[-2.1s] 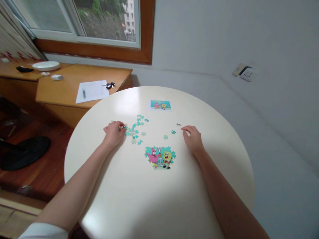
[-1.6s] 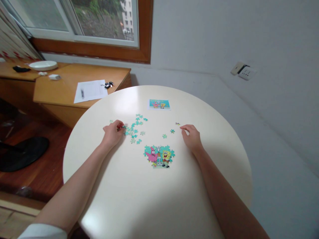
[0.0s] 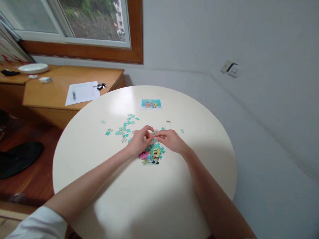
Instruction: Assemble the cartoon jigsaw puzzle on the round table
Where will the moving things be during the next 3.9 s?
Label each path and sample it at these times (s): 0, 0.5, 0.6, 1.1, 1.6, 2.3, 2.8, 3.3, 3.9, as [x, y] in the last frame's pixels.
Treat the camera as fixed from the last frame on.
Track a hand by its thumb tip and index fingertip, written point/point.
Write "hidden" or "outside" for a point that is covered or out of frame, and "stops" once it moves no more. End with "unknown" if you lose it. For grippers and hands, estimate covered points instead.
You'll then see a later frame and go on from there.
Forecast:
turquoise jigsaw piece: [153, 135] [161, 143] [162, 144] [162, 145] stops
left hand: [151, 138]/[153, 133] [148, 138]/[149, 136] [151, 140]/[151, 141] [157, 158]/[158, 158] [158, 160]/[157, 157] [157, 159]/[158, 157] [158, 160]/[160, 155] [158, 160]/[161, 155] [156, 157]/[159, 155]
right hand: [154, 138]/[152, 138] [159, 142]/[162, 143] [161, 143]/[163, 144] [161, 145]/[163, 146] [162, 144]/[164, 145] [162, 144]/[165, 145] [163, 144]/[165, 145] [162, 144]/[166, 143] [163, 146]/[168, 145]

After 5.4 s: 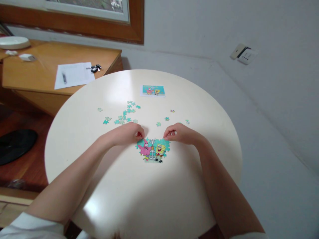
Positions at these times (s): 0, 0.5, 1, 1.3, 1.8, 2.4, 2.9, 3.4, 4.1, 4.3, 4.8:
turquoise and green jigsaw piece: hidden hidden hidden [130, 110] [131, 111] [134, 112] [139, 115] [142, 117] stops
left hand: [138, 138]/[142, 143] [140, 137]/[143, 141] [130, 113]/[135, 113] [129, 114]/[130, 106] [131, 117]/[132, 111] [131, 118]/[134, 114] [133, 120]/[139, 117] stops
right hand: [166, 139]/[165, 140] [163, 130]/[165, 132] [166, 119]/[168, 122] [165, 119]/[168, 122] [165, 120]/[168, 123] [165, 121]/[166, 124] [165, 122]/[165, 125] [165, 123]/[163, 123] [160, 127]/[157, 123] [160, 127]/[157, 124] [161, 127]/[159, 124]

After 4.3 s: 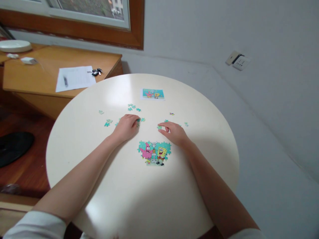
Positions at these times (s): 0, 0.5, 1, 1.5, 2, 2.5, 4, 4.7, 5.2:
light green jigsaw piece: [159, 127] [159, 128] [159, 128] [161, 129] [160, 130] [155, 133] [149, 140] stops
left hand: [135, 123]/[141, 121] [135, 122]/[140, 121] [136, 123]/[141, 121] [136, 123]/[141, 120] [137, 123]/[141, 120] [136, 123]/[141, 118] [146, 147]/[141, 141] stops
right hand: [160, 130]/[157, 126] [160, 130]/[159, 127] [161, 130]/[160, 128] [162, 131]/[162, 128] [160, 131]/[162, 129] [156, 131]/[154, 131] [150, 137]/[146, 139] stops

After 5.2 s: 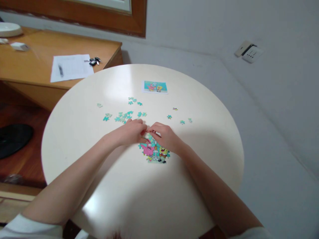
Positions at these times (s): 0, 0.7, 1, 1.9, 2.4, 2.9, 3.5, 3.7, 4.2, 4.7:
left hand: [147, 143]/[141, 137] [147, 131]/[147, 131] [149, 135]/[150, 130] [149, 136]/[147, 137] [147, 130]/[149, 133] [140, 128]/[140, 128] [138, 125]/[136, 126] [137, 121]/[134, 122] [136, 119]/[131, 121] [136, 119]/[131, 120]
right hand: [152, 133]/[146, 135] [166, 119]/[164, 118] [173, 115]/[172, 114] [171, 116]/[171, 116] stops

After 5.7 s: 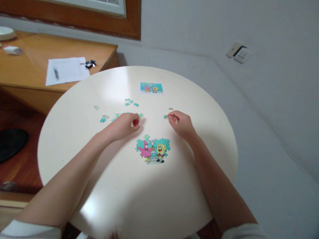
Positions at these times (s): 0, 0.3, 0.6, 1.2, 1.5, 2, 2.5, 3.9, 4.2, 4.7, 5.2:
left hand: [137, 126]/[135, 127] [136, 139]/[132, 139] [135, 145]/[134, 143] [136, 145]/[134, 145] [135, 144]/[136, 141] [135, 144]/[135, 142] [135, 145]/[136, 142] [138, 144]/[139, 144] [136, 144]/[137, 143] [139, 143]/[139, 141] [139, 141]/[138, 140]
right hand: [170, 119]/[167, 119] [172, 140]/[172, 140] [170, 145]/[170, 142] [169, 143]/[168, 142] [168, 142]/[169, 143] [170, 142]/[168, 143] stops

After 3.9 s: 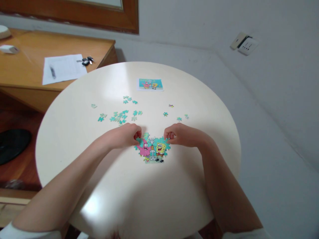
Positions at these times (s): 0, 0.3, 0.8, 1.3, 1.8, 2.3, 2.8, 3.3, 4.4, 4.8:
turquoise jigsaw piece: [165, 139] [166, 139] [166, 140] [166, 140] [161, 145] [161, 141] [163, 131] [164, 119] [159, 125] [161, 124]
turquoise jigsaw piece: [139, 140] [139, 140] [140, 140] [139, 140] [144, 146] [143, 143] [140, 133] [145, 149] [144, 126] [146, 124]
left hand: [137, 143]/[138, 143] [135, 143]/[136, 142] [138, 142]/[138, 140] [138, 140]/[137, 139] [145, 156]/[144, 153] [146, 150]/[144, 147] [144, 140]/[140, 138] [149, 159]/[147, 155] [146, 126]/[147, 124] [146, 125]/[147, 125]
right hand: [171, 141]/[166, 143] [170, 141]/[166, 142] [170, 142]/[166, 143] [169, 141]/[166, 142] [161, 152]/[161, 150] [159, 147]/[159, 143] [159, 137]/[160, 134] [159, 123]/[162, 121] [158, 125]/[154, 123] [159, 123]/[158, 123]

